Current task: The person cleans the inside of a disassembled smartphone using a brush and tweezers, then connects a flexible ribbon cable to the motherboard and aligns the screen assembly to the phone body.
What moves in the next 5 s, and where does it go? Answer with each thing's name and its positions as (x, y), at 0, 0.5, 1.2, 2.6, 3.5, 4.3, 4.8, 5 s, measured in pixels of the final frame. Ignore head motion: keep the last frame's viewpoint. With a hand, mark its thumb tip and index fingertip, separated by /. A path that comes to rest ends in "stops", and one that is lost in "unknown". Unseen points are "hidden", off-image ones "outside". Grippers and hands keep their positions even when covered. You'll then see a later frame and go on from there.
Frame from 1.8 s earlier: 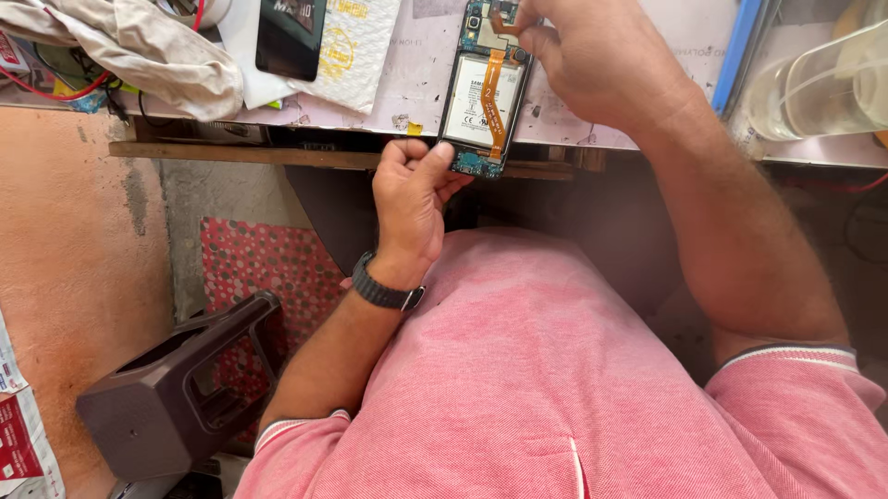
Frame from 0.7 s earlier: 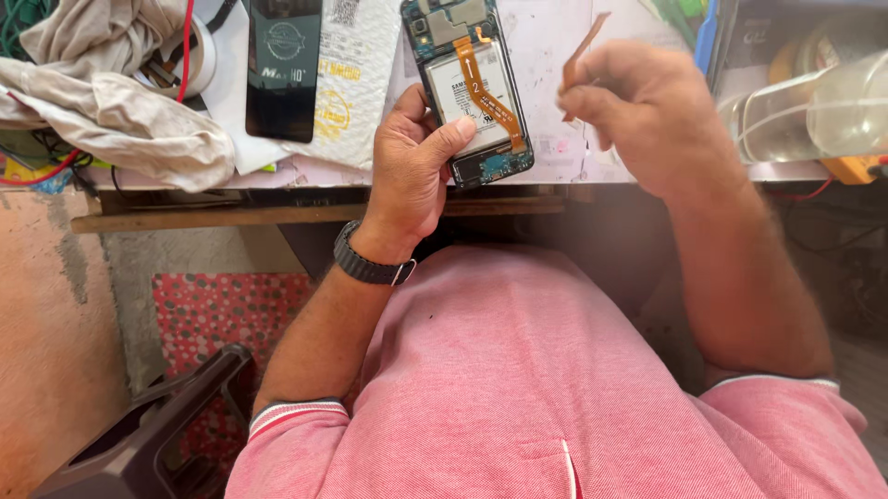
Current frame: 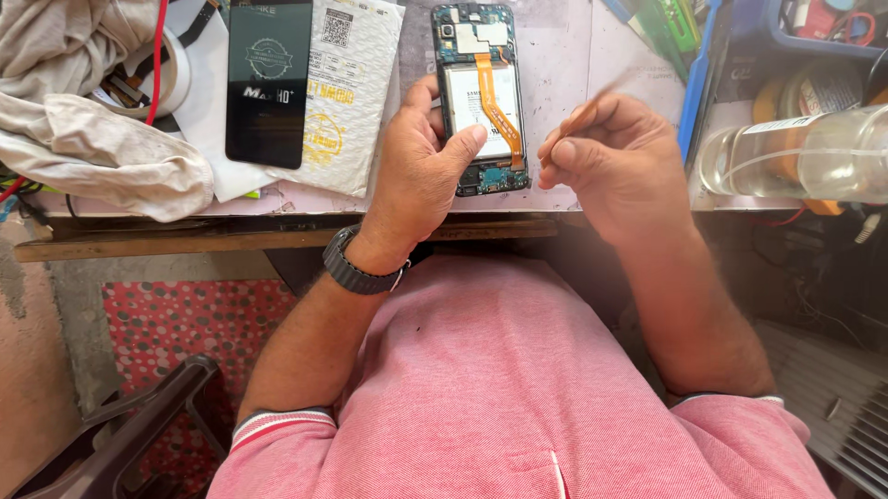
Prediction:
orange flex ribbon cable: (577, 118) (563, 116) (549, 125) (499, 147) (495, 128) stops
left hand: (482, 131)/(469, 79) (479, 140)/(471, 83) (484, 139)/(467, 53) (457, 194)/(464, 172) (483, 211)/(478, 166) (488, 214)/(474, 161) stops
right hand: (567, 144)/(577, 125) (546, 165)/(549, 141) (535, 173)/(536, 149) (498, 168)/(505, 152) (493, 155)/(505, 139) stops

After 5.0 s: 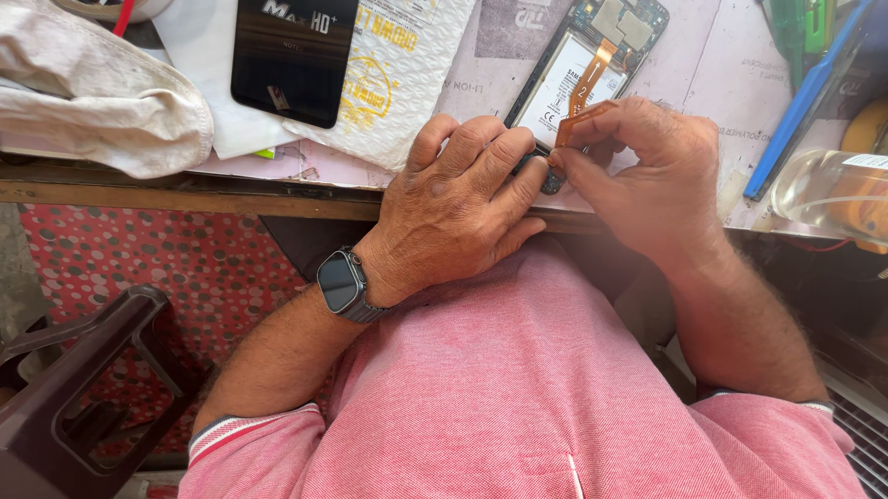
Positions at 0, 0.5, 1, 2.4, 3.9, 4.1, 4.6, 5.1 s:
opened smartphone body: (586, 79) (588, 79) (586, 79) (579, 64) (578, 85) (572, 89) (572, 90) (531, 113)
orange flex ribbon cable: (572, 122) (576, 127) (561, 118) (556, 82) (546, 104) (545, 104) (549, 98) (507, 127)
left hand: (534, 229)/(538, 160) (539, 232)/(541, 166) (538, 230)/(544, 161) (531, 237)/(529, 163) (514, 195)/(503, 113) (515, 197)/(502, 110) (519, 197)/(516, 111) (474, 266)/(465, 232)
right hand: (559, 147)/(579, 141) (565, 150)/(579, 145) (565, 155)/(578, 132) (629, 55)/(654, 34) (620, 8)/outside (624, 26)/outside outside (577, 42)/(608, 31)

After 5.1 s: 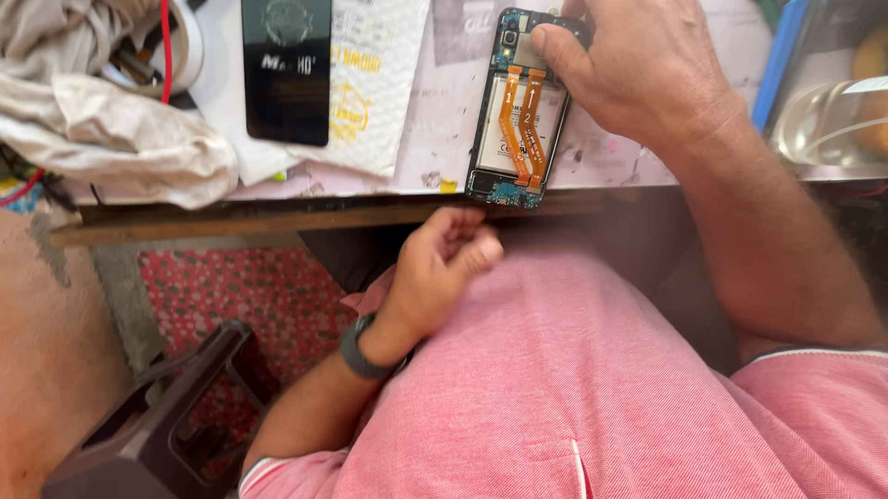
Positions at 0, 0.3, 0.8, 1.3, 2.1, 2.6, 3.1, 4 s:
opened smartphone body: (524, 108) (508, 131) (520, 136) (534, 149) (502, 153) (498, 151) (506, 146) (511, 151)
orange flex ribbon cable: (506, 125) (488, 144) (499, 146) (515, 180) (507, 187) (502, 184) (511, 193) (514, 194)
left hand: (499, 249)/(490, 223) (462, 203)/(493, 207) (470, 208)/(501, 212) (444, 183)/(475, 152) (438, 140)/(536, 112) (431, 125)/(524, 102) (444, 141)/(543, 119) (461, 171)/(552, 128)
right hand: (547, 41)/(575, 26) (551, 82)/(571, 61) (546, 199)/(527, 190) (574, 221)/(553, 204) (554, 225)/(543, 188) (557, 237)/(539, 194) (565, 225)/(552, 203) (566, 223)/(556, 200)

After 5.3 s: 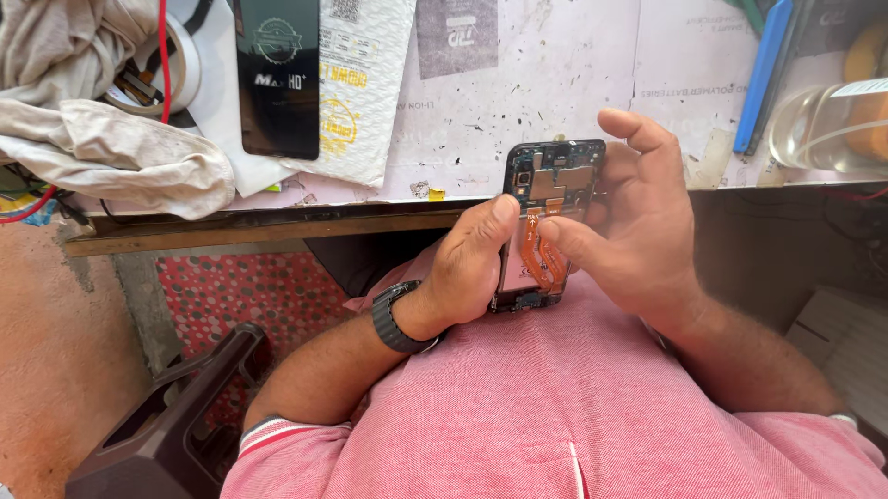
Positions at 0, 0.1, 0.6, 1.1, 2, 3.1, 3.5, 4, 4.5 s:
opened smartphone body: (547, 225) (549, 225) (556, 232) (555, 238) (559, 240) (559, 238) (555, 239) (554, 246) (551, 248)
orange flex ribbon cable: (530, 254) (532, 257) (542, 272) (539, 264) (546, 280) (545, 274) (544, 276) (535, 279) (532, 279)
left hand: (502, 198)/(559, 222) (512, 217)/(559, 219) (534, 260)/(563, 218) (532, 266)/(565, 227) (544, 257)/(555, 222) (545, 256)/(553, 218) (542, 256)/(551, 223) (524, 238)/(522, 234) (521, 244)/(521, 238)
right hand: (543, 226)/(599, 115) (542, 227)/(595, 117) (547, 237)/(584, 150) (557, 229)/(579, 160) (562, 242)/(587, 166) (558, 233)/(581, 169) (553, 232)/(572, 170) (546, 236)/(562, 180) (544, 237)/(561, 183)

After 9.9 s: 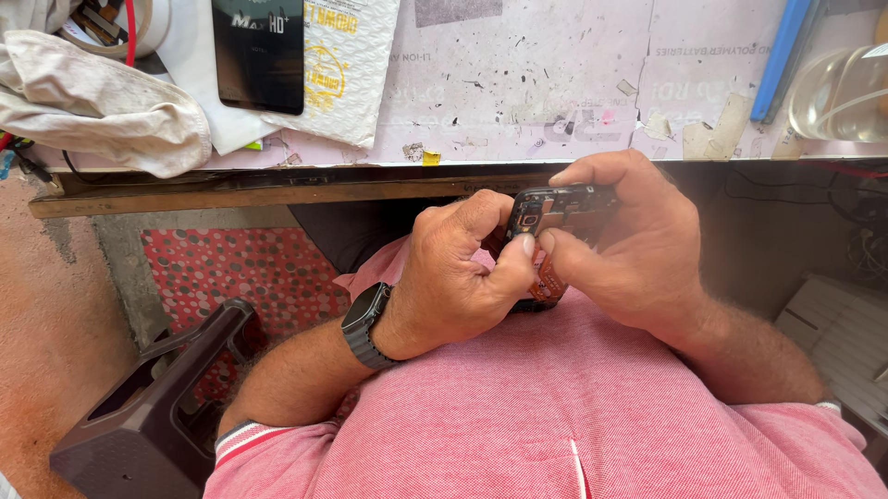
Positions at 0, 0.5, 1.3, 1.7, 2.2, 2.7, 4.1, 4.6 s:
opened smartphone body: (554, 243) (554, 243) (556, 241) (554, 242) (554, 230) (553, 219) (545, 199) (549, 218)
orange flex ribbon cable: (540, 281) (541, 283) (540, 279) (543, 282) (544, 268) (541, 263) hidden (535, 236)
left hand: (526, 239)/(523, 225) (529, 247)/(525, 223) (528, 241)/(529, 221) (529, 239)/(525, 222) (523, 226)/(518, 214) (528, 215)/(519, 208) (533, 246)/(558, 198) (534, 252)/(559, 217)
right hand: (546, 238)/(565, 182) (547, 250)/(570, 176) (551, 237)/(571, 179) (546, 242)/(566, 181) (543, 231)/(568, 173) (539, 222)/(564, 169) (532, 214)/(547, 190) (559, 208)/(598, 127)

